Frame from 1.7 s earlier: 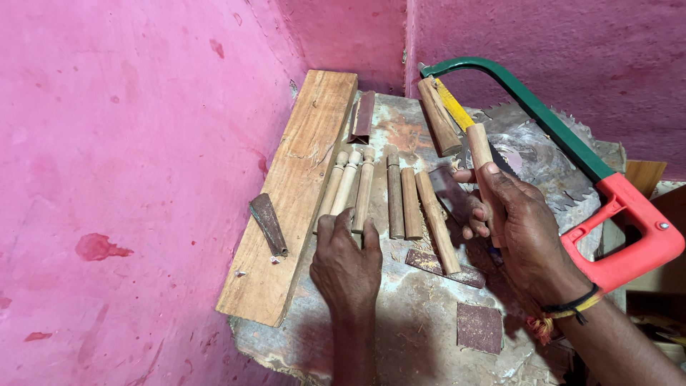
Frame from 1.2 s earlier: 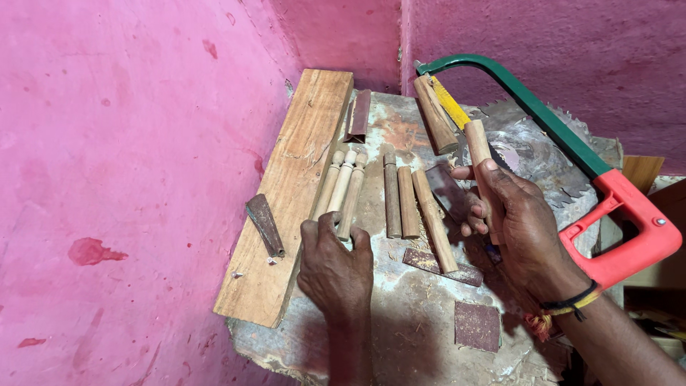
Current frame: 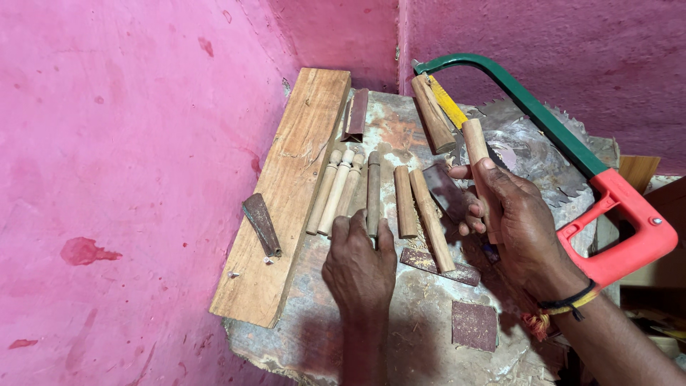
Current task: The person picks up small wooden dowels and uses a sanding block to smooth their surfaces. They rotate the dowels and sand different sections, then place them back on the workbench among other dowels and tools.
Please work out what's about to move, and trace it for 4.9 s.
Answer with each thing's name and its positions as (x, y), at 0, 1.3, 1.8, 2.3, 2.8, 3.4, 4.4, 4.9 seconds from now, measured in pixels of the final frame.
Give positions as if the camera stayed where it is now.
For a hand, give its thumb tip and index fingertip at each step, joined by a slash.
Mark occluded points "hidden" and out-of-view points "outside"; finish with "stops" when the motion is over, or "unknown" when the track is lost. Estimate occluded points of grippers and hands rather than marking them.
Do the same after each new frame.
plain light wooden dowel: (483, 180) (481, 180) (472, 181) (463, 202) (455, 207) (453, 212) (460, 217) (497, 195)
dark grooved wooden dowel: (373, 194) (419, 225) (381, 255) (389, 240) (359, 246) (368, 244) (360, 249) (361, 250)
left hand: (382, 224)/(360, 215) (414, 234)/(425, 218) (367, 249)/(380, 232) (386, 228)/(382, 203) (346, 232)/(349, 217) (356, 228)/(357, 213) (339, 226)/(352, 215) (340, 228)/(354, 214)
right hand: (488, 160)/(453, 176) (438, 214)/(434, 208) (449, 187)/(436, 189) (438, 211)/(450, 202) (438, 214)/(450, 201) (431, 216)/(452, 203) (453, 213)/(460, 216) (489, 186)/(493, 195)

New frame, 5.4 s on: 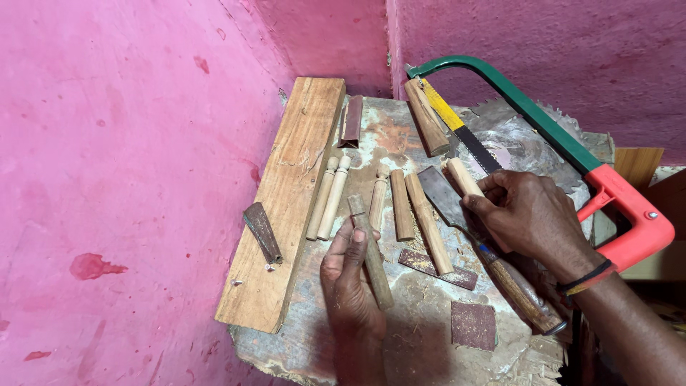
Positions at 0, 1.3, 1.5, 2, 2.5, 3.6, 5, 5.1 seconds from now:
dark grooved wooden dowel: (370, 252) (394, 254) (407, 249) (440, 194) (442, 193) (402, 242) stops
light wooden dowel with knob head: (378, 204) (378, 204) (378, 204) (378, 204) (393, 189) (377, 266) (370, 267) (366, 266)
left hand: (357, 233)/(360, 215) (393, 243)/(385, 221) (397, 238)/(384, 220) (377, 240)/(348, 226) (403, 234)/(406, 223) (379, 231)/(371, 209) (380, 227)/(383, 207) (370, 229)/(374, 213)
right hand: (468, 202)/(485, 197) (460, 189)/(473, 179) (417, 240)/(401, 219) (436, 204)/(428, 218) (436, 196)/(421, 196) (401, 261)/(386, 248) (406, 262)/(391, 248) (404, 262)/(391, 252)

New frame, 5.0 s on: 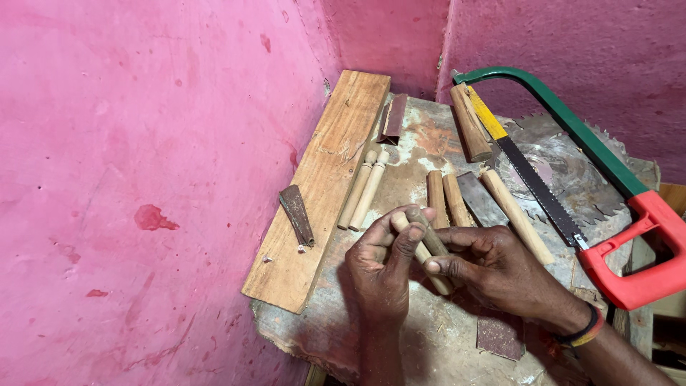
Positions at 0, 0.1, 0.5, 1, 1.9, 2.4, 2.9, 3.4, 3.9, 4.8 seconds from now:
dark grooved wooden dowel: (434, 244) (429, 243) (421, 239) (417, 240) (417, 240) (416, 240) (410, 243) (412, 243) (411, 243) (414, 234)
light wooden dowel with knob head: (422, 254) (418, 253) (411, 250) (412, 254) (412, 254) (411, 255) (404, 256) stops
left hand: (416, 224)/(418, 206) (405, 225)/(407, 210) (388, 222)/(393, 209) (377, 221)/(383, 203) (387, 222)/(388, 202) (390, 221)/(389, 203) (372, 222)/(378, 206) (372, 220)/(378, 206) (373, 220)/(378, 204) (360, 219)/(375, 199)
right hand: (432, 264)/(416, 249) (431, 263)/(416, 252) (429, 259)/(416, 250) (432, 254)/(409, 248) (421, 259)/(412, 261) (420, 260)/(410, 256) (418, 277)/(407, 263) (415, 282)/(413, 273) (417, 273)/(410, 271) (424, 255)/(427, 276)

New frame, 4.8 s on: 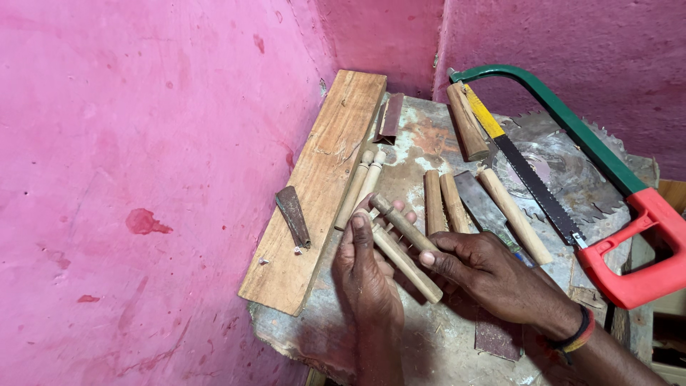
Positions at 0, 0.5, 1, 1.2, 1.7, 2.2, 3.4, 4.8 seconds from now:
dark grooved wooden dowel: (412, 234) (417, 220) (420, 218) (418, 218) (418, 218) (418, 217) (413, 227) (412, 233)
light wooden dowel with knob head: (399, 257) (381, 268) (385, 264) (387, 260) (375, 240) (379, 231) (404, 243) (404, 248)
left hand: (357, 220)/(372, 200) (339, 217)/(363, 200) (354, 234)/(377, 203) (367, 227)/(373, 211) (386, 239)/(370, 222) (389, 243)/(373, 223) (382, 222)/(367, 194) (374, 221)/(373, 193)
right hand: (422, 255)/(425, 276) (433, 241)/(412, 255) (438, 240)/(415, 250) (435, 240)/(416, 254) (436, 240)/(418, 251) (435, 239)/(416, 251) (417, 253)/(410, 243) (418, 264)/(406, 257)

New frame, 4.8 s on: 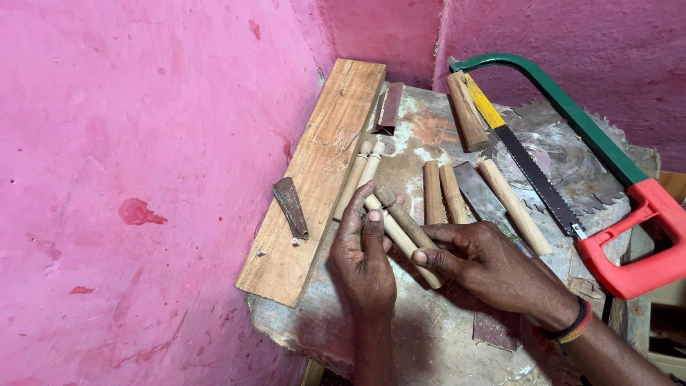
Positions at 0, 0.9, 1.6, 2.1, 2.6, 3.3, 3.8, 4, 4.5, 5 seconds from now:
dark grooved wooden dowel: (411, 225) (410, 226) (411, 226) (411, 226) (411, 226) (417, 215) (438, 208) (445, 207) (452, 203) (450, 201)
light wooden dowel with knob head: (403, 240) (403, 241) (404, 241) (404, 241) (404, 240) (366, 231) (375, 232) (379, 230) (387, 224) (390, 225)
left hand: (372, 213)/(371, 184) (373, 212)/(372, 185) (372, 211)/(371, 184) (372, 213)/(372, 186) (372, 213)/(372, 185) (372, 212)/(359, 204) (388, 235)/(374, 212) (390, 234)/(378, 211) (395, 235)/(384, 210) (397, 230)/(384, 212)
right hand: (417, 256)/(405, 248) (416, 256)/(408, 256) (417, 254)/(407, 252) (413, 253)/(407, 248) (417, 255)/(409, 259) (419, 242)/(414, 250) (450, 215)/(419, 228) (455, 208)/(427, 223) (457, 205)/(439, 222) (454, 205)/(434, 219)

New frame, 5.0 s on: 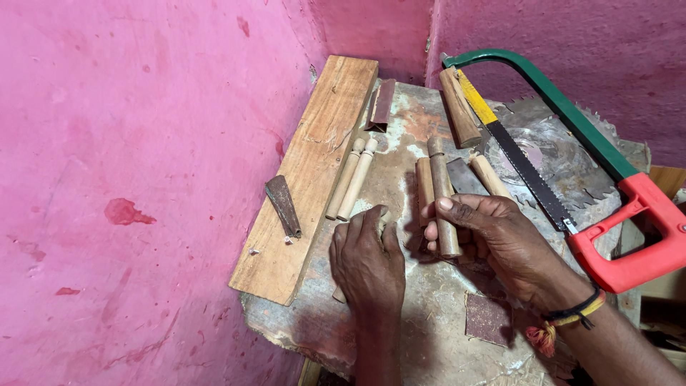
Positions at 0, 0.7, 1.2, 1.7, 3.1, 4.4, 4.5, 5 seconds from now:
dark grooved wooden dowel: (443, 197) (449, 192) (445, 196) (444, 197) (428, 191) (376, 195) stops
light wooden dowel with knob head: (384, 222) (369, 245) (359, 221) (361, 205) (368, 185) stops
left hand: (391, 227)/(378, 209) (371, 268)/(341, 238) (362, 229)/(334, 221) (355, 238)/(336, 235) (426, 236)/(420, 230) (376, 225)/(350, 222) (376, 222)/(349, 222) (377, 220)/(357, 226)
right hand: (447, 201)/(427, 215) (449, 193)/(429, 211) (447, 200)/(428, 216) (446, 202)/(428, 216) (438, 210)/(426, 211) (439, 201)/(424, 214) (441, 201)/(425, 212) (490, 186)/(481, 183)

